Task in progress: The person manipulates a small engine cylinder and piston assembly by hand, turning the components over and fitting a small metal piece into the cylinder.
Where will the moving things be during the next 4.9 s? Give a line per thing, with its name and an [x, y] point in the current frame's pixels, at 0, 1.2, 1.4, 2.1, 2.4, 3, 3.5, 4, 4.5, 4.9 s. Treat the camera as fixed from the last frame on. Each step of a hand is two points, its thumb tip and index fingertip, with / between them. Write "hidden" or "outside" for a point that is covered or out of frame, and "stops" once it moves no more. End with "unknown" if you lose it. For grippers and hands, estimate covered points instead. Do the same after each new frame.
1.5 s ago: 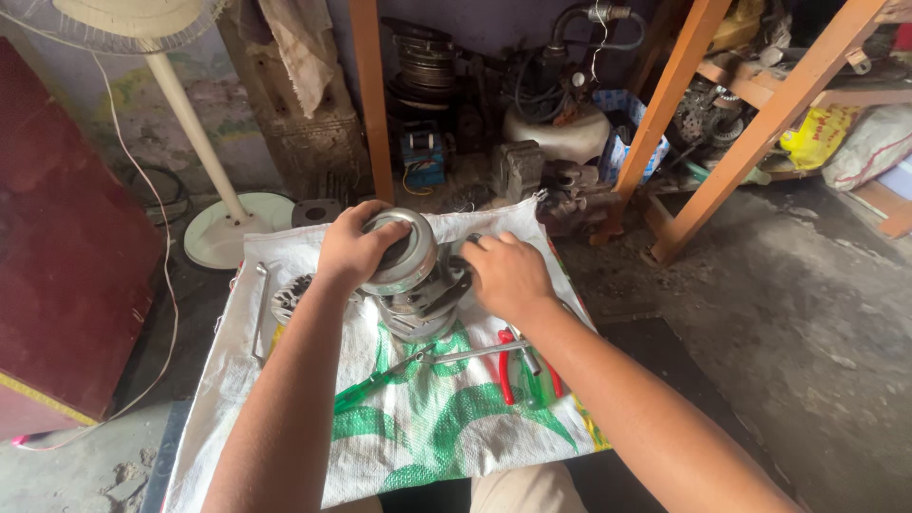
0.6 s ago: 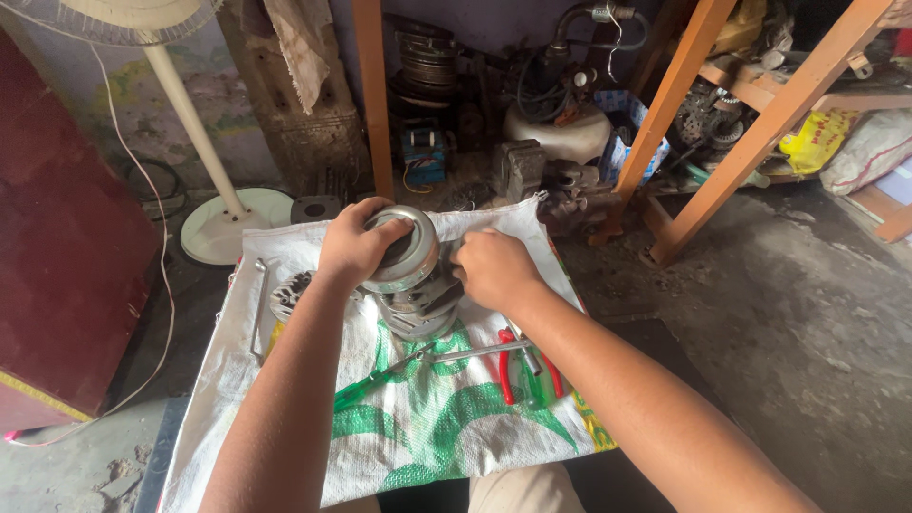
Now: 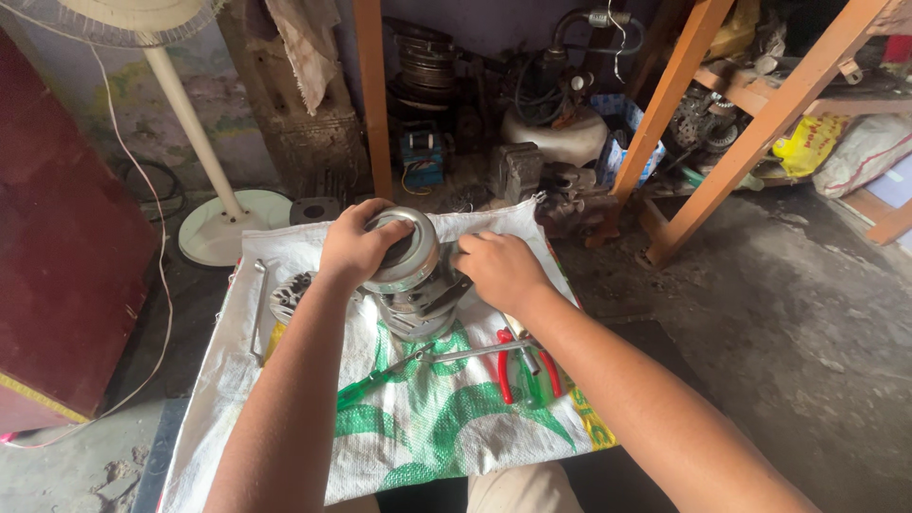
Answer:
small metal wrench: hidden hidden hidden hidden hidden [458, 250] [466, 276] [487, 233] [483, 261] [473, 252]
right hand: [474, 269]/[461, 270] [456, 250]/[448, 236] [457, 260]/[451, 246] [462, 270]/[453, 251] [463, 265]/[460, 247] [489, 261]/[457, 248] [474, 279]/[463, 272] [465, 256]/[469, 243] [472, 282]/[464, 269] [461, 274]/[460, 263]

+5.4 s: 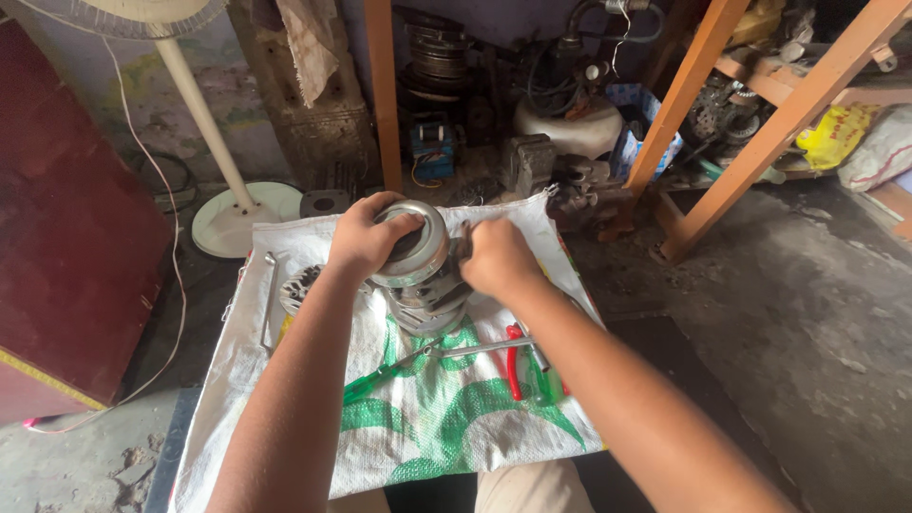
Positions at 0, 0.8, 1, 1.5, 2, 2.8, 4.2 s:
small metal wrench: [466, 239] [470, 244] [467, 250] [496, 241] [492, 240] hidden hidden
right hand: [469, 262]/[472, 252] [468, 259]/[471, 246] [465, 262]/[466, 254] [476, 261]/[480, 248] [498, 249]/[498, 220] [474, 292]/[458, 265] [480, 296]/[457, 270]

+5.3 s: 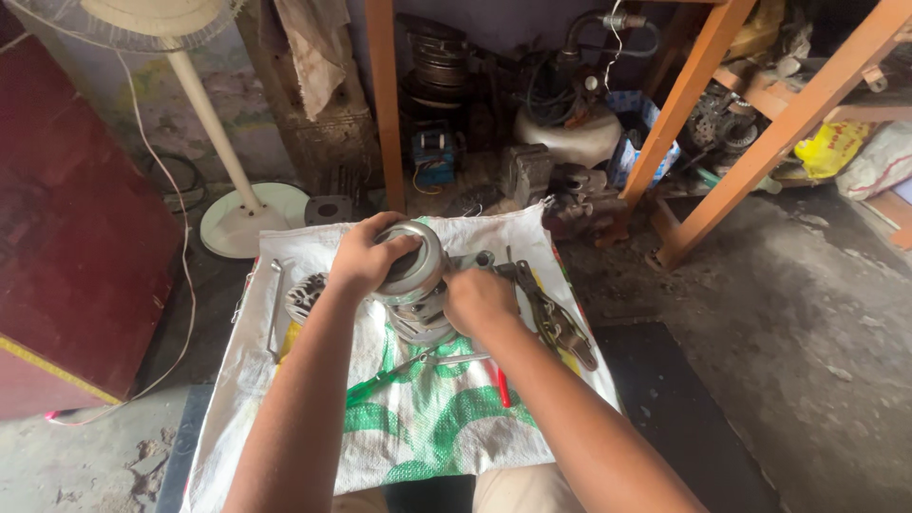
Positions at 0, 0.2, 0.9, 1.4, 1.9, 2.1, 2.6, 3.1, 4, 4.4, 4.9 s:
left hand: [412, 241]/[405, 224] [412, 240]/[407, 225] [414, 234]/[405, 227] [413, 226]/[401, 221] [412, 220]/[401, 215] [412, 222]/[402, 217] stops
right hand: [458, 294]/[455, 292] [462, 313]/[445, 276] [490, 320]/[465, 291] [484, 294]/[469, 278] [464, 315]/[453, 287] [468, 294]/[461, 282] [471, 301]/[455, 296] [489, 275]/[475, 273] [475, 270]/[474, 269] [468, 296]/[460, 295] [471, 266]/[467, 261]

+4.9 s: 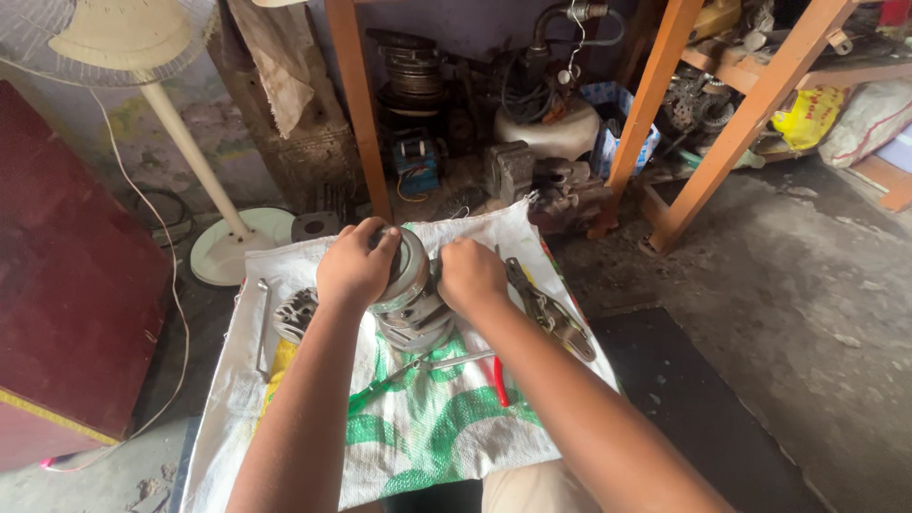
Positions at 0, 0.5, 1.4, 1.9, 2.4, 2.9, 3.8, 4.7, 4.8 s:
small metal wrench: hidden [506, 313] [471, 278] hidden hidden hidden [447, 331] hidden hidden
left hand: [395, 230]/[385, 225] [392, 229]/[382, 226] [378, 222]/[370, 222] stops
right hand: [453, 268]/[449, 265] [499, 322]/[495, 315] [478, 279]/[475, 270] [428, 329]/[435, 318] [437, 331]/[445, 306] [435, 337]/[446, 304] [459, 367]/[442, 303] [463, 324]/[455, 281] [461, 309]/[455, 275]

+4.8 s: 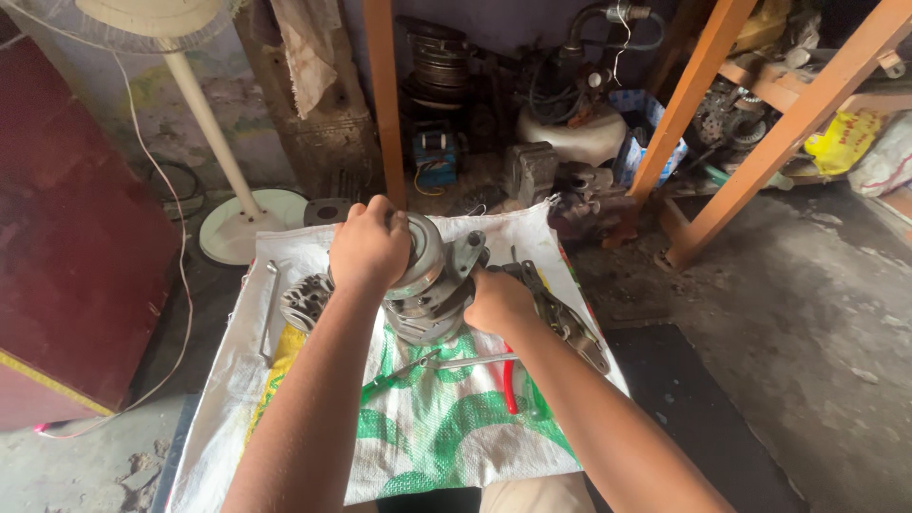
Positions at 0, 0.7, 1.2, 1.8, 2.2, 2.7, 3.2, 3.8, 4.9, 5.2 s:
right hand: [476, 307]/[472, 273] [467, 330]/[451, 309] [466, 311]/[456, 297] [460, 325]/[444, 307] [455, 330]/[440, 314] [455, 316]/[464, 302] [436, 320]/[451, 316] [444, 312]/[453, 308] [444, 312]/[452, 308] [452, 303]/[459, 299]

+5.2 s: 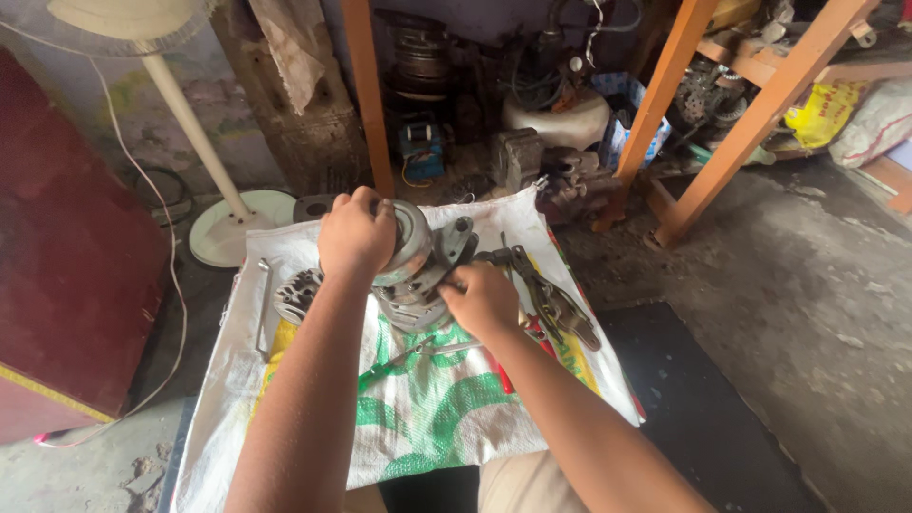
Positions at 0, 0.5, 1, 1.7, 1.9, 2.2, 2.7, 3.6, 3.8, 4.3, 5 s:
small metal wrench: [455, 285] [447, 294] [475, 266] [443, 298] [449, 290] [457, 288] [446, 303] [443, 297] [443, 296] [452, 289] hidden
right hand: [442, 290]/[450, 285] [435, 300]/[442, 294] [463, 265]/[470, 265] [431, 301]/[442, 300] [439, 296]/[446, 291] [445, 286]/[454, 285] [432, 309]/[439, 305] [425, 303]/[433, 303] [434, 300]/[440, 296] [440, 288]/[451, 285] [460, 292]/[454, 288]

